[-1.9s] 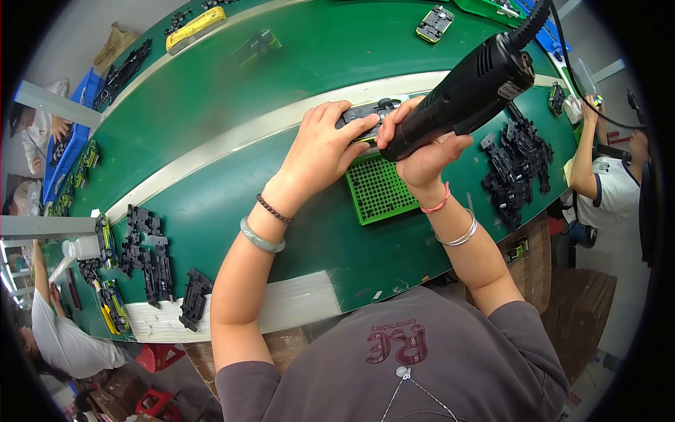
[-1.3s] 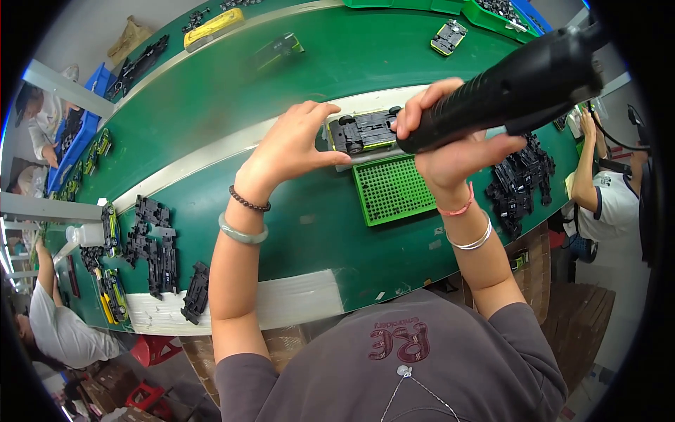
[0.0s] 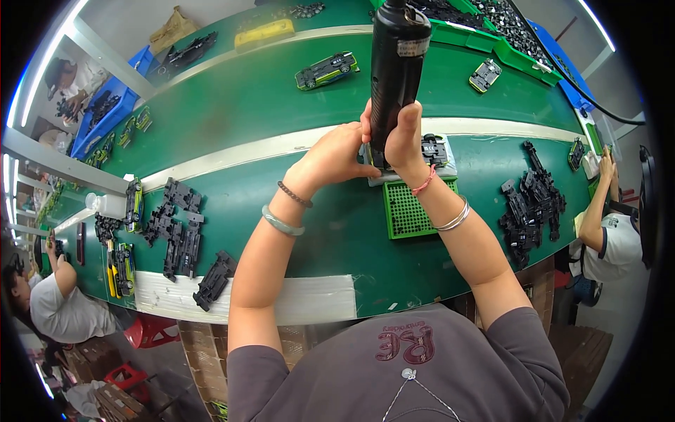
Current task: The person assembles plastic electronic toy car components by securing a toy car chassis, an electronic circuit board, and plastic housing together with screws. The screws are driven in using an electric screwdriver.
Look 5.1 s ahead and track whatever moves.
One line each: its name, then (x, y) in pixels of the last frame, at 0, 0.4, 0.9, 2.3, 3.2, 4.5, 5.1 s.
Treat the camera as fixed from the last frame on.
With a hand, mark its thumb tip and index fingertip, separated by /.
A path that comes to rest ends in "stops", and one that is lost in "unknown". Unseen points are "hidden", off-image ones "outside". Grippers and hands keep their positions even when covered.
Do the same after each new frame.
black electric screwdriver: (397, 76) (389, 73) (552, 161) (528, 166) (529, 171) (527, 182) (550, 197)
lime and black toy car: (408, 154) (407, 151) (301, 98) (166, 196) (223, 402) hidden hidden
lime and black toy car: (327, 71) (327, 71) (327, 71) (327, 71) (327, 71) (415, 98) (421, 152)
left hand: (375, 175)/(374, 141) (374, 174)/(373, 138) (291, 93)/(287, 67) (173, 217)/(155, 198) (196, 390)/(195, 393) (389, 119)/(393, 94) (400, 171)/(408, 145)
right hand: (415, 107)/(369, 121) (406, 98)/(368, 117) (562, 197)/(506, 151) (543, 187)/(502, 160) (540, 193)/(501, 169) (532, 208)/(487, 189) (558, 237)/(503, 182)

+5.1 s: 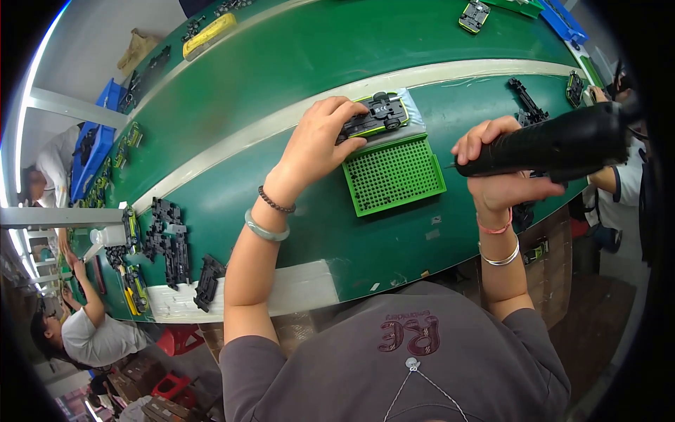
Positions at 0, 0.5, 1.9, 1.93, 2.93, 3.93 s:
black electric screwdriver: (543, 146) (453, 92) (478, 37) (475, 37) (494, 55) (424, 84)
right hand: (559, 198)/(480, 133) (480, 143)/(391, 119) (505, 76)/(423, 53) (502, 74)/(422, 53) (531, 108)/(417, 66) (435, 137)/(378, 118)

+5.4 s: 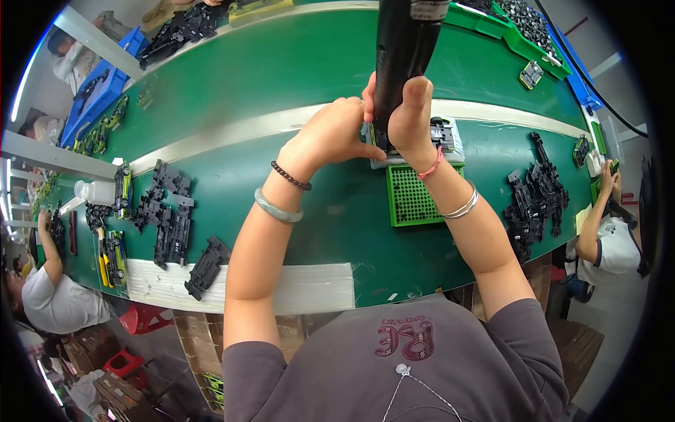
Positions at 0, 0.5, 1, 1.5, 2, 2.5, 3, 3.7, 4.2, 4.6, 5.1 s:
black electric screwdriver: (405, 58) (551, 116) (533, 158) (533, 165) (529, 167) (526, 156) (528, 146) (520, 153) (535, 171) (533, 167) (541, 169)
lime and black toy car: (413, 137) (413, 138) (244, 72) (326, 66) (323, 60) (104, 257) (213, 382) (205, 373) (205, 373) hidden hidden
lime and black toy car: (123, 191) (123, 191) (123, 191) (123, 191) (123, 191) (123, 191) (123, 191) (123, 191) (116, 177) (328, 136) (419, 137)
left hand: (379, 157)/(366, 123) (376, 156)/(379, 118) (240, 71)/(238, 47) (351, 48)/(345, 30) (304, 77)/(314, 57) (116, 260)/(100, 244) (202, 367)/(203, 372) (110, 231)/(101, 230) (130, 181)/(107, 175) (305, 172)/(297, 130) (397, 155)/(409, 122)
right hand: (421, 77)/(374, 97) (555, 163)/(492, 106) (538, 190)/(500, 157) (535, 199)/(500, 167) (529, 202)/(499, 159) (535, 183)/(498, 148) (539, 170)/(505, 136) (523, 174)/(498, 146) (530, 155)/(527, 146) (519, 158)/(549, 145) (514, 174)/(553, 150)

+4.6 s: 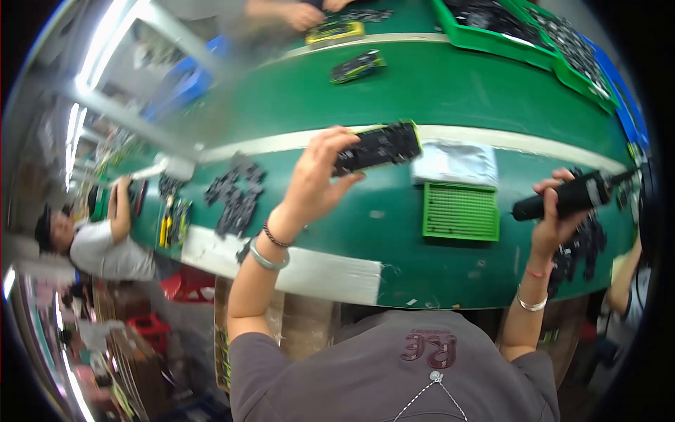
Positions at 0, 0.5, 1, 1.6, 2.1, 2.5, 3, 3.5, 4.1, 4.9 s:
black electric screwdriver: (562, 197) (564, 196) (565, 193) (559, 194) (590, 175) (580, 188) (581, 189) (581, 193) (581, 191) (547, 120)
lime and black toy car: (376, 148) (459, 161) (467, 163) (462, 160) (462, 161) (465, 162) (456, 158) (458, 153) (462, 160) (461, 163)
left hand: (356, 175)/(351, 139) (439, 176)/(451, 147) (440, 180)/(456, 154) (441, 174)/(454, 156) (443, 176)/(454, 156) (455, 176)/(458, 137) (440, 156)/(460, 138) (466, 170)/(452, 133) (449, 176)/(457, 150) (448, 181)/(458, 153)
right hand: (549, 187)/(579, 174) (537, 199)/(578, 177) (539, 198)/(552, 175) (531, 207)/(527, 183) (581, 217)/(546, 156) (574, 225)/(549, 180) (574, 222)/(546, 181) (576, 223)/(545, 185) (576, 227)/(547, 180) (549, 152)/(509, 125)

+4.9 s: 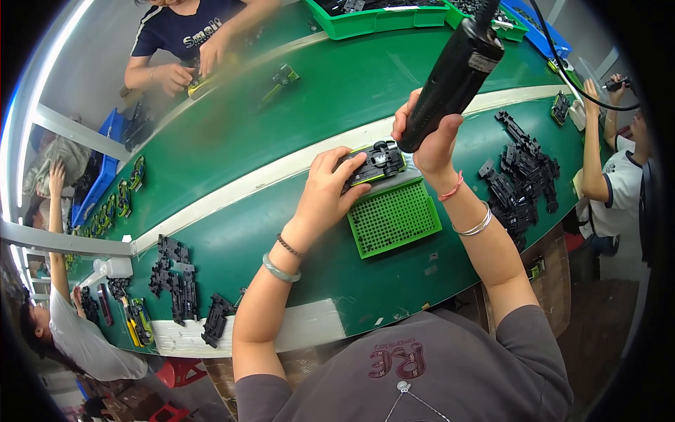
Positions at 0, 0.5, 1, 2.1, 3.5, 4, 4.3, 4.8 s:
black electric screwdriver: (450, 84) (428, 72) (423, 70) (467, 86) (322, 91) (481, 81) (500, 150) (492, 149)
lime and black toy car: (371, 165) (372, 167) (372, 165) (360, 166) (363, 169) (362, 163) (360, 169) (175, 208)
left hand: (364, 188)/(363, 156) (364, 190)/(362, 157) (366, 190)/(363, 158) (400, 219)/(390, 211) (342, 197)/(328, 159) (378, 206)/(366, 197) (370, 184)/(355, 152) (199, 215)/(178, 210)
right hand: (463, 123)/(408, 106) (440, 100)/(396, 111) (438, 89)/(394, 109) (539, 133)/(401, 99) (334, 122)/(310, 138) (521, 144)/(406, 108) (512, 190)/(466, 151) (502, 176)/(466, 148)

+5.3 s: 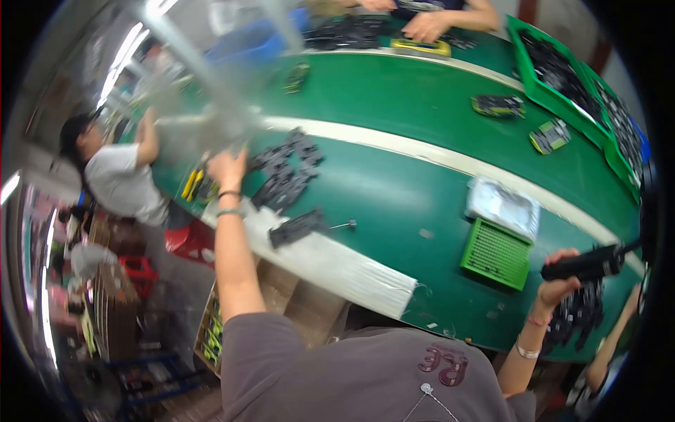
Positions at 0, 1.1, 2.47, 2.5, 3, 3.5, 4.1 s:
black electric screwdriver: (582, 265) (580, 259) (590, 254) (592, 255) (593, 256) (594, 258) (593, 268)
lime and black toy car: (227, 156) (259, 151) stops
lime and black toy car: (498, 105) (516, 112) (523, 205) (524, 205) (525, 206) (520, 202) (525, 208)
left hand: (246, 151)/(227, 159) (487, 117)/(493, 101) (488, 212)/(504, 198) (488, 212)/(506, 198) (488, 216)/(508, 183) (469, 209)/(472, 192) (498, 218)/(511, 206)
right hand: (577, 287)/(569, 249) (572, 281)/(551, 253) (565, 243)/(611, 235) (566, 243)/(612, 236) (576, 243)/(613, 246) (581, 243)/(608, 250) (575, 276)/(587, 254)

